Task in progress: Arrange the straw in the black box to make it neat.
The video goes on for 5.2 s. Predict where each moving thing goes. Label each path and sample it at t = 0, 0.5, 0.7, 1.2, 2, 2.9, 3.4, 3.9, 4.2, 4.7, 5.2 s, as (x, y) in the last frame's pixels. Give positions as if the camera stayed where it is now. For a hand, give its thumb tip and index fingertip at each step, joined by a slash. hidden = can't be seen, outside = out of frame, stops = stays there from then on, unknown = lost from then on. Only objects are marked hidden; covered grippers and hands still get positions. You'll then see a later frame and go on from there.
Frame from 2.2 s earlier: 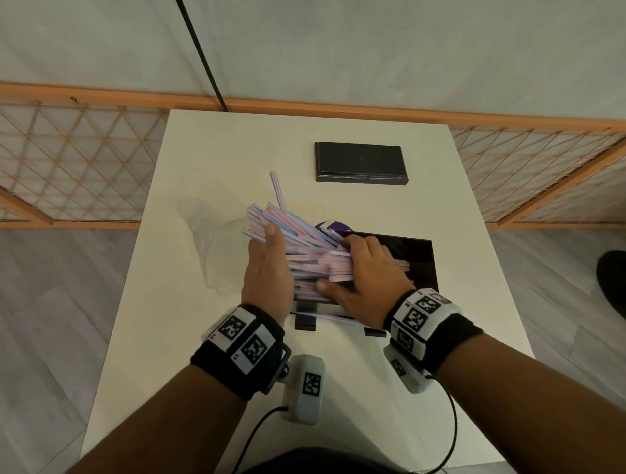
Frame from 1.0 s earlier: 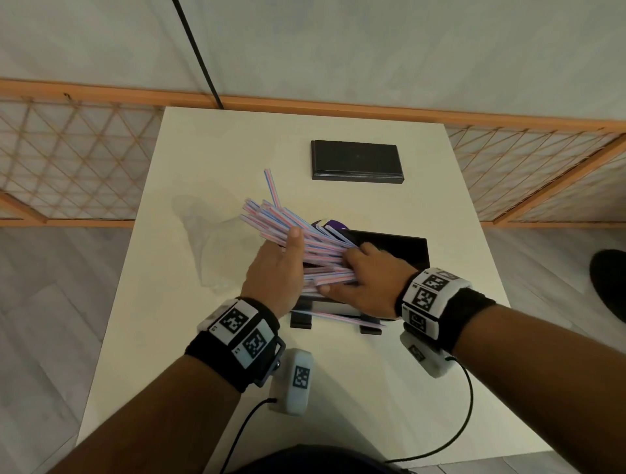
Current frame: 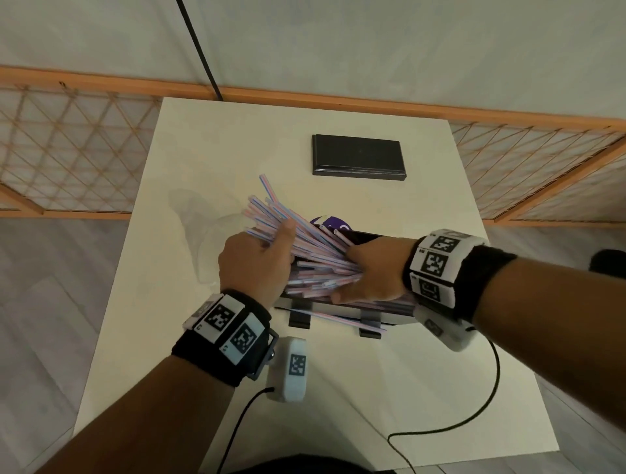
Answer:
left hand: (288, 215)/(288, 258) (310, 231)/(308, 263) (283, 205)/(265, 257) (251, 195)/(239, 218) (267, 211)/(245, 202) (259, 213)/(249, 210) (250, 206)/(259, 249) (270, 206)/(286, 218) (290, 203)/(281, 217) (306, 205)/(287, 232) (283, 204)/(277, 230)
right hand: (330, 298)/(348, 277) (328, 302)/(360, 252) (339, 304)/(364, 252) (329, 309)/(348, 251) (311, 287)/(345, 257) (323, 305)/(346, 258) (301, 293)/(320, 246) (306, 305)/(336, 262) (289, 280)/(328, 247) (317, 299)/(340, 257) (316, 293)/(339, 246)

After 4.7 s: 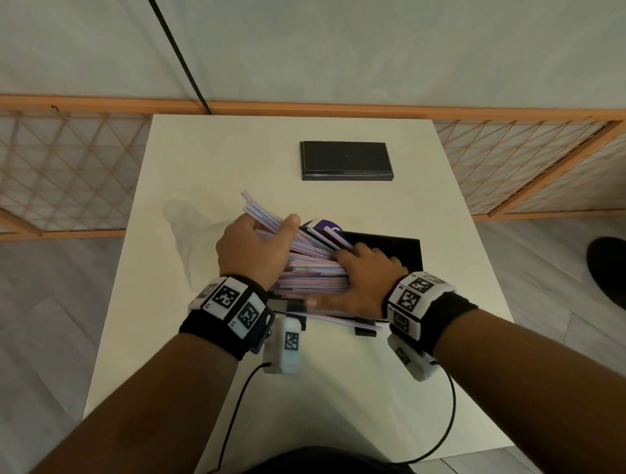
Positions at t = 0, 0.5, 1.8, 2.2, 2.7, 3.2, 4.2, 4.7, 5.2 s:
bunch of pink and blue striped straws: (309, 264) (308, 262) (300, 266) (304, 272) (313, 272) (313, 264) (334, 276) (332, 279) (320, 274)
left hand: (293, 209)/(275, 236) (270, 209)/(265, 235) (260, 188)/(258, 180) (276, 198)/(296, 232) (246, 208)/(240, 212) (302, 212)/(274, 205) (336, 224)/(333, 227) (325, 217)/(328, 225) (306, 229)/(311, 220)
right hand: (307, 299)/(330, 258) (306, 293)/(329, 247) (312, 250)/(317, 242) (302, 266)/(327, 260) (318, 310)/(334, 251) (288, 284)/(325, 260) (317, 311)/(334, 253) (324, 318)/(336, 256) (331, 253)/(329, 235)

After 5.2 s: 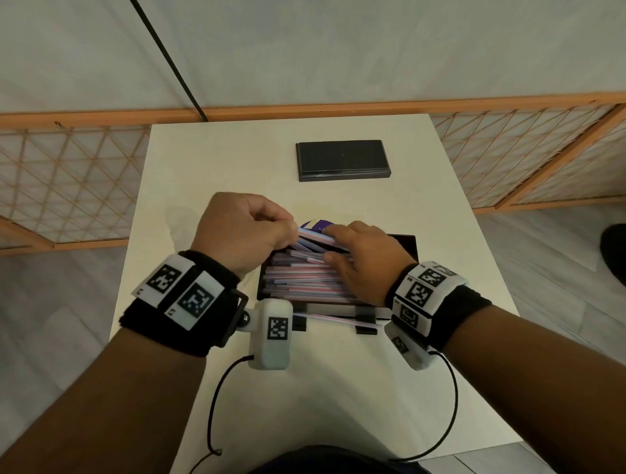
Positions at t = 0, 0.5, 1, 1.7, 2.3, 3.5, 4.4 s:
left hand: (296, 231)/(300, 222) (272, 210)/(244, 220) (299, 226)/(291, 232) (287, 200)/(293, 206) (220, 137)/(245, 146) (301, 230)/(304, 219) (274, 204)/(274, 208)
right hand: (324, 254)/(323, 235) (310, 304)/(331, 260) (324, 322)/(333, 263) (318, 300)/(327, 250) (326, 239)/(353, 258) (312, 313)/(330, 249) (318, 256)/(325, 228)

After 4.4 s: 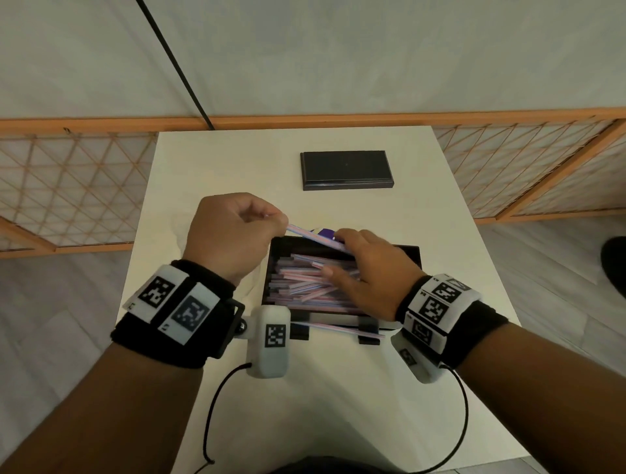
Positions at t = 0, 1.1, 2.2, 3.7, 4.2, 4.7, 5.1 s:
bunch of pink and blue striped straws: (315, 281) (325, 296) (351, 294) (329, 286) (320, 288) (338, 294) (341, 299)
left hand: (281, 214)/(282, 218) (318, 261)/(317, 235) (300, 245)/(327, 244) (287, 247)/(289, 250) (275, 232)/(301, 237) (330, 335)/(330, 277) (334, 332)/(332, 290)
right hand: (323, 266)/(330, 238) (321, 276)/(325, 263) (366, 347)/(365, 355) (345, 286)/(359, 262) (301, 333)/(330, 280) (319, 339)/(332, 276) (330, 342)/(338, 295)

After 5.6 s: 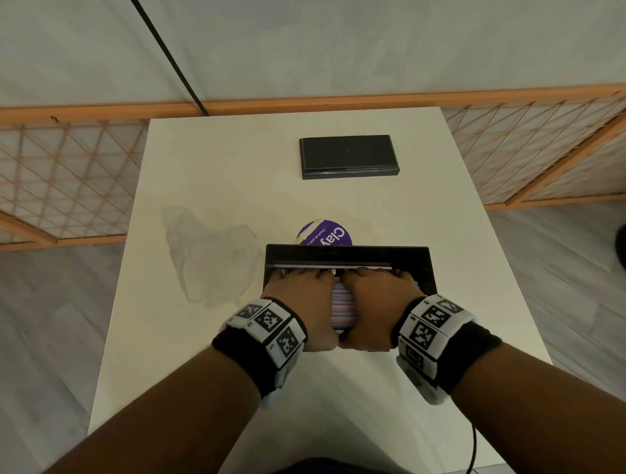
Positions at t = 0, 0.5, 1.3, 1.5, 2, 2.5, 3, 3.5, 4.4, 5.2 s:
bunch of pink and blue striped straws: (342, 298) (342, 297) (341, 293) (344, 293) (342, 293) (343, 292) (343, 287) stops
left hand: (338, 334)/(334, 270) (341, 331)/(338, 264) (330, 343)/(326, 304) (338, 345)/(328, 307) (339, 347)/(324, 310) (334, 342)/(325, 300) (330, 348)/(320, 316) (332, 341)/(326, 301) (332, 345)/(322, 316) (332, 342)/(325, 311)
right hand: (333, 342)/(337, 287) (331, 337)/(335, 283) (337, 343)/(345, 307) (342, 350)/(350, 310) (343, 349)/(355, 311) (344, 344)/(353, 304) (345, 340)/(358, 317) (353, 337)/(367, 314) (346, 338)/(358, 315) (353, 336)/(366, 316)

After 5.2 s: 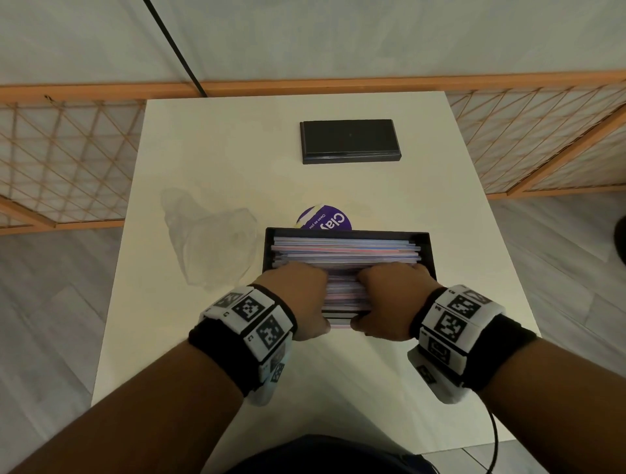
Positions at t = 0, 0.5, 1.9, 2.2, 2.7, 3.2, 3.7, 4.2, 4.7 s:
left hand: (330, 325)/(324, 295) (339, 331)/(329, 305) (336, 334)/(327, 308) (336, 326)/(326, 299) (322, 314)/(323, 312) (318, 307)/(322, 299) (314, 306)/(315, 309) (304, 233)/(302, 211) (306, 228)/(296, 208)
right hand: (352, 319)/(364, 300) (354, 319)/(361, 294) (356, 316)/(366, 301) (353, 320)/(375, 312) (369, 315)/(369, 313) (369, 310)/(369, 310) (373, 315)/(368, 312) (316, 328)/(334, 248) (349, 342)/(356, 336)

